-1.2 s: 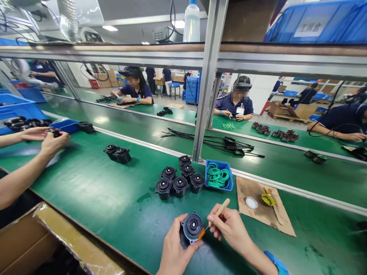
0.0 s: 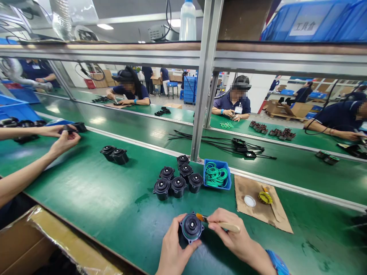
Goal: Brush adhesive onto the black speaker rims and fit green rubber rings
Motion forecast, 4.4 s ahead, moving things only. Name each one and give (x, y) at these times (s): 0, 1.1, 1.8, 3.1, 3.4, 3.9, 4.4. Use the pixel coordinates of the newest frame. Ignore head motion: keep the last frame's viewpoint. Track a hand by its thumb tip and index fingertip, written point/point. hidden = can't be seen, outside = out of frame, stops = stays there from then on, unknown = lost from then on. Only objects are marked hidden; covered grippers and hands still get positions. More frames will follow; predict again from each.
wooden-handled brush: (218, 224) (223, 224) (220, 228) (221, 249) (218, 231) (227, 257) (284, 241)
black round speaker: (190, 228) (194, 237) (196, 240) (198, 246) (200, 249) (199, 245) (205, 264)
left hand: (197, 238)/(188, 220) (188, 236)/(190, 226) (187, 241)/(193, 232) (197, 247)/(197, 232) (198, 250)/(197, 233) (204, 261)/(198, 235) outside/(199, 245)
right hand: (212, 224)/(209, 227) (212, 226)/(211, 231) (211, 227)/(212, 236) (213, 251)/(210, 254) (210, 231)/(213, 242) (222, 260)/(220, 268) (293, 243)/(267, 240)

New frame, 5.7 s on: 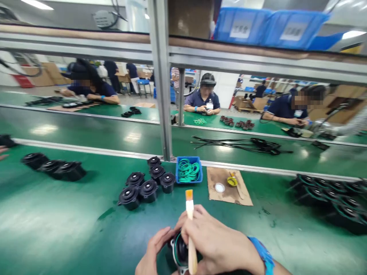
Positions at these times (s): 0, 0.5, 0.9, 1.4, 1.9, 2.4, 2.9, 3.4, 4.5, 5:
wooden-handled brush: (191, 231) (264, 174) (284, 167) (197, 166) (203, 159) (188, 200) (194, 229) (195, 239) (249, 178) (245, 179)
black round speaker: (180, 251) (256, 185) (286, 183) stops
black round speaker: (130, 198) (130, 198) (130, 198) (122, 200) (133, 218) (175, 230) (173, 233) (173, 232) (171, 230) (171, 229)
green rubber ring: hidden hidden hidden hidden hidden (173, 227) (173, 234) (173, 235) (172, 232) (171, 231)
right hand: outside/(186, 245) (257, 192)/(258, 183) (269, 173)/(273, 172) (199, 172)/(197, 175) (198, 162)/(201, 167) (178, 213)/(186, 209) (181, 244)/(179, 231) (188, 251)/(183, 256) (248, 170)/(242, 179) (244, 174)/(238, 178)

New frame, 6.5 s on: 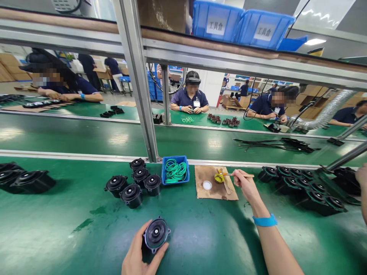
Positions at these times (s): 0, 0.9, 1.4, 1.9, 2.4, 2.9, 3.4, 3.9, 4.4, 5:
wooden-handled brush: (235, 175) (236, 176) (232, 172) (187, 214) (181, 213) (181, 205) (184, 216) (176, 239) (178, 225) (170, 250)
black round speaker: (156, 234) (156, 234) (157, 234) (160, 234) (159, 236) (161, 239) (160, 243) (159, 240) (161, 242) (161, 246)
green rubber ring: (156, 235) (156, 235) (157, 236) (160, 235) (159, 236) (161, 240) (162, 244) stops
left hand: (162, 240)/(150, 224) (162, 240)/(151, 224) (160, 242)/(148, 221) (161, 246)/(152, 230) (162, 246)/(152, 230) (162, 247)/(151, 233) (152, 252)/(155, 239) (150, 254)/(156, 238) (148, 255)/(157, 238) (160, 253)/(158, 233)
right hand: (234, 170)/(233, 177) (235, 168)/(234, 179) (234, 167)/(229, 170) (184, 206)/(183, 219) (177, 208)/(179, 219) (177, 200)/(177, 211) (179, 210)/(182, 233) (169, 241)/(169, 253) (173, 221)/(175, 235) (165, 257)/(162, 264)

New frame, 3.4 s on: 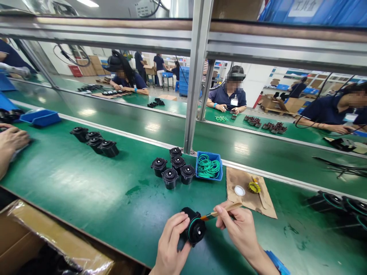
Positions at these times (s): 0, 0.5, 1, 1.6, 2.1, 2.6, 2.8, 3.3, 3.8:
wooden-handled brush: (221, 212) (215, 230) (216, 218) (211, 238) (227, 245) (230, 170) (217, 164) (209, 155) (199, 162)
left hand: (184, 231)/(189, 221) (182, 232)/(190, 221) (181, 232)/(191, 222) (190, 235)/(192, 218) (193, 242)/(191, 219) (191, 243)/(181, 206) (189, 241)/(181, 206) (194, 241)/(186, 213) (191, 240)/(185, 214)
right hand: (217, 205)/(217, 227) (209, 229)/(207, 240) (212, 213)/(212, 226) (208, 242)/(203, 246) (227, 253)/(217, 257) (224, 163)/(219, 163) (214, 166)/(209, 167) (203, 163)/(202, 164) (186, 181)/(194, 170)

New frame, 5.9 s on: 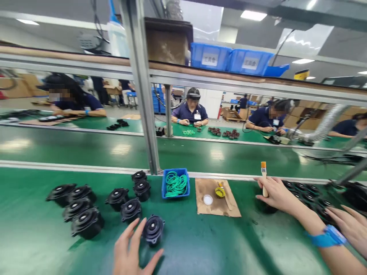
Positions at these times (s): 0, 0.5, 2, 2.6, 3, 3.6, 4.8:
wooden-handled brush: (264, 180) (174, 180) (187, 246) (195, 206) (186, 226) (185, 226) (153, 234)
black round speaker: (154, 230) (166, 244) (165, 250) (167, 247) (167, 254) stops
green rubber ring: hidden (170, 184) (163, 252) (165, 248) (166, 252) (166, 253) (164, 256)
right hand: (258, 194)/(257, 188) (176, 187)/(173, 192) (170, 266)/(167, 254) (200, 199)/(184, 197) (179, 216)/(184, 233) (178, 219)/(184, 239) (140, 232)/(158, 252)

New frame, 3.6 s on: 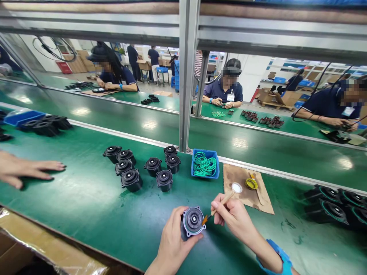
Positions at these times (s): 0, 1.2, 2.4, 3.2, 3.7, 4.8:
wooden-handled brush: (218, 208) (189, 208) (201, 190) (205, 194) (217, 222) (204, 224)
right hand: (212, 201)/(214, 218) (179, 202)/(192, 223) (194, 184)/(199, 202) (198, 187)/(201, 201) (204, 214)/(211, 230) (191, 216)/(199, 232)

